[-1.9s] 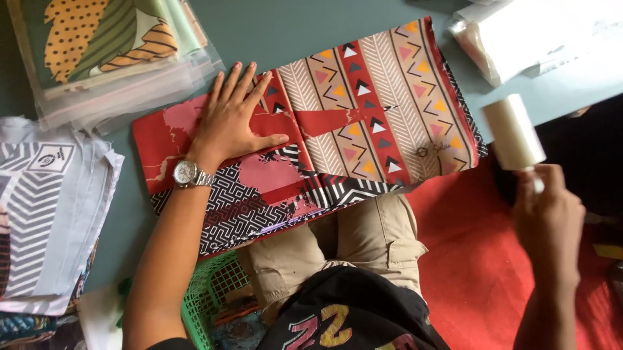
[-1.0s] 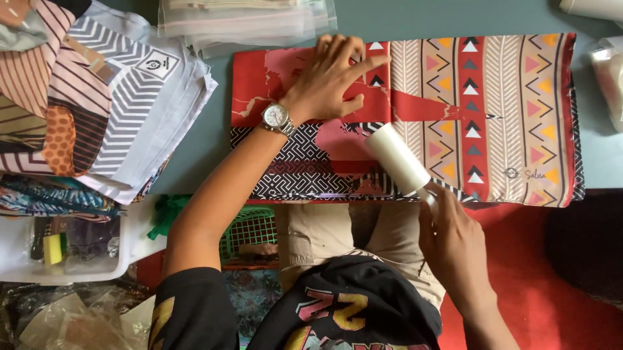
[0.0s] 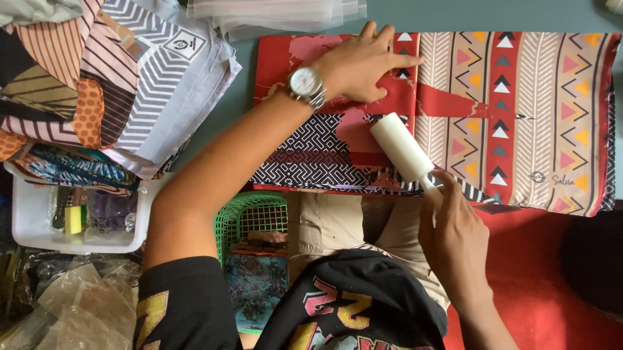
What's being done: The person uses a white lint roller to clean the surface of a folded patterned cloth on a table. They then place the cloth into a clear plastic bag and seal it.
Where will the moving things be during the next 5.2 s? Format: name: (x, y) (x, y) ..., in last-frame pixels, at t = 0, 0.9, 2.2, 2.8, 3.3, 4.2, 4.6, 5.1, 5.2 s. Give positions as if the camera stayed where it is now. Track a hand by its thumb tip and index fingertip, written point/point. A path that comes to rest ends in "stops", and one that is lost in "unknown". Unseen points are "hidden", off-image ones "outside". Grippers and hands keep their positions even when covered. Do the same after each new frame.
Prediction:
white lint roller: (406, 154) (294, 204) (297, 116) (292, 82) (325, 117) (468, 20) (435, 108) (427, 138) (437, 117)
left hand: (381, 86)/(423, 57) (383, 101)/(423, 60) (283, 171)/(283, 162) (282, 173)/(283, 164) (280, 173)/(283, 163) (274, 172)/(279, 161) stops
right hand: (429, 197)/(438, 178) (343, 228)/(327, 206) (341, 120)/(341, 112) (328, 86)/(332, 82) (361, 124)/(367, 113) (505, 43)/(507, 58) (480, 114)/(473, 103) (465, 130)/(470, 126) (473, 116)/(478, 109)

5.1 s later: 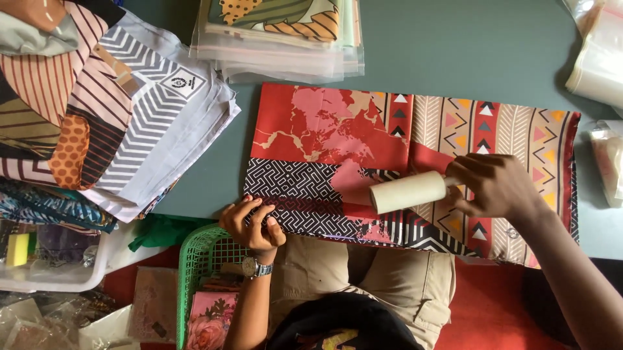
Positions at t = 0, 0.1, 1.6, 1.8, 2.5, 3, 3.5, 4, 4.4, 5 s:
white lint roller: (417, 191) (425, 171) (183, 67) (189, 66) (202, 71) stops
red patterned cloth: (411, 169) (411, 169) (411, 169) (411, 169) (411, 169) (416, 176) (416, 178) (422, 179) (420, 179) (426, 183)
left hand: (266, 219)/(272, 207) (267, 220)/(271, 207) (265, 217)/(269, 206) (264, 218)/(269, 207) (256, 233)/(248, 233) (272, 226)/(276, 234) (266, 230)/(269, 248) (273, 231)/(269, 242) (270, 233)/(268, 241) (277, 239)/(273, 247)
right hand: (450, 185)/(453, 180) (456, 172)/(460, 166) (228, 108)/(205, 65) (230, 106)/(213, 66) (289, 90)/(291, 79) (293, 97)/(288, 84) (284, 93)/(280, 87) (300, 85)/(298, 85) (290, 90)/(281, 90) (308, 78)/(290, 87)

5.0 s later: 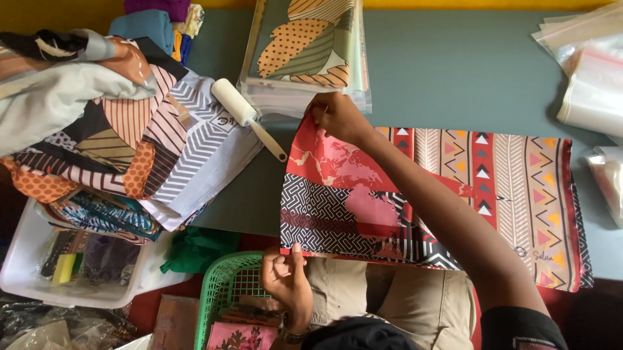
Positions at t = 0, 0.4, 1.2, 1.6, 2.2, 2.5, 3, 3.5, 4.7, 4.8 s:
red patterned cloth: (428, 197) (445, 200) (498, 201) (515, 201) (497, 210) (490, 209) (510, 214) (502, 215) (446, 194) (446, 193)
left hand: (296, 247)/(293, 254) (330, 257)/(326, 260) (532, 285)/(530, 285) (580, 288)/(588, 296) (580, 291)/(583, 291) (601, 316)/(600, 299) (463, 167)/(457, 137) (461, 180)/(448, 140) (380, 122)/(377, 116) (378, 122)/(377, 114)
right hand: (325, 113)/(310, 121) (320, 106)/(332, 115) (547, 111)/(523, 105) (589, 134)/(570, 131) (567, 156)/(558, 146) (565, 154)/(558, 146) (558, 154)/(560, 138) (510, 164)/(528, 133) (471, 129)/(485, 130) (471, 127)/(484, 127)

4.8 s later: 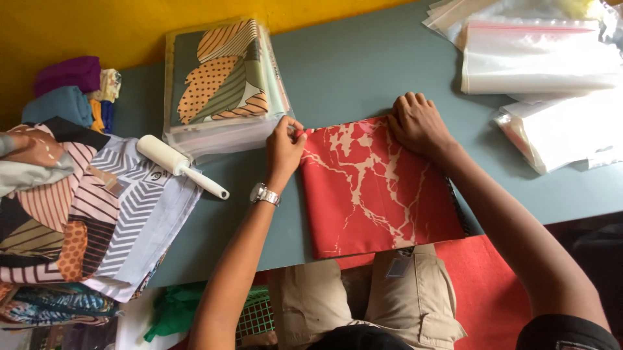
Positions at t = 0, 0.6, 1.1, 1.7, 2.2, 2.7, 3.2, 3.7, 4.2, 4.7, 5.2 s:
white lint roller: (173, 162) (173, 162) (173, 162) (173, 162) (173, 162) (173, 162) (171, 163) (173, 164) (199, 161) (259, 151) (386, 184)
left hand: (304, 137)/(300, 130) (312, 134)/(316, 129) (351, 160)/(328, 122) (364, 216)/(341, 164) (356, 237)/(335, 189) (241, 197)/(212, 177) (210, 206)/(200, 206) (182, 209)/(181, 202) (213, 219)/(214, 207) (261, 233)/(266, 211) (334, 252)/(329, 238)
right hand: (389, 118)/(401, 116) (399, 113)/(409, 109) (394, 141)/(403, 108) (382, 207)/(394, 149) (406, 227)/(423, 177) (406, 227)/(424, 177) (424, 214)/(443, 169) (429, 207)/(452, 166) (431, 208)/(454, 165) (428, 209)/(431, 186) (379, 218)/(391, 179)

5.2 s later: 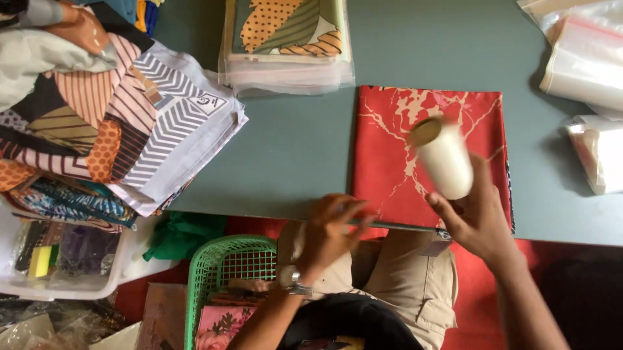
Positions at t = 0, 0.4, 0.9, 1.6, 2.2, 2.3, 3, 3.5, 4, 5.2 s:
white lint roller: (445, 163) (386, 195) (396, 134) (379, 141) (404, 73) (403, 108) (403, 138) (441, 102) (436, 123) (540, 185)
left hand: (371, 219)/(369, 204) (358, 226)/(362, 210) (358, 225)/(360, 211) (357, 226)/(360, 210) (358, 226)/(360, 208) (360, 227)/(358, 202) (382, 174)/(364, 132) (401, 200)/(369, 136) (401, 202)/(366, 135) unknown
right hand: (432, 196)/(455, 159) (391, 214)/(398, 185) (403, 150)/(410, 123) (387, 156)/(381, 127) (407, 92)/(424, 68) (411, 127)/(423, 99) (408, 154)/(414, 132) (451, 118)/(463, 98) (446, 141)/(455, 120) (527, 201)/(559, 211)

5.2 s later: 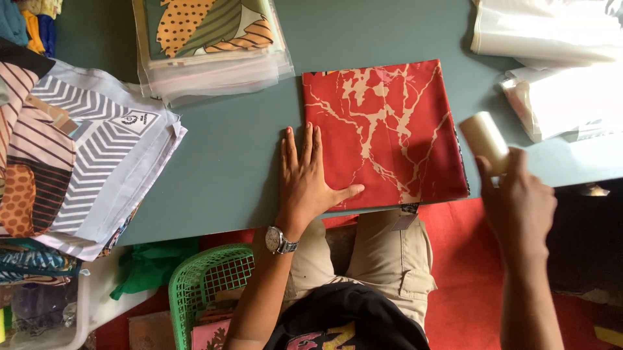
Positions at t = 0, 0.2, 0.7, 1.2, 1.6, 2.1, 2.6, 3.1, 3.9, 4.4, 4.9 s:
white lint roller: (488, 146) (428, 155) (522, 151) (561, 191) (544, 192) (496, 186) (399, 193) (461, 167) (421, 122) (422, 74) (412, 62)
right hand: (479, 161)/(508, 165) (422, 171)/(450, 168) (513, 161)/(544, 158) (553, 203)/(578, 201) (523, 202)/(575, 174) (486, 196)/(505, 171) (396, 216)/(399, 175) (454, 186)/(467, 153) (423, 138)/(419, 104) (421, 93)/(424, 57) (412, 78)/(414, 42)

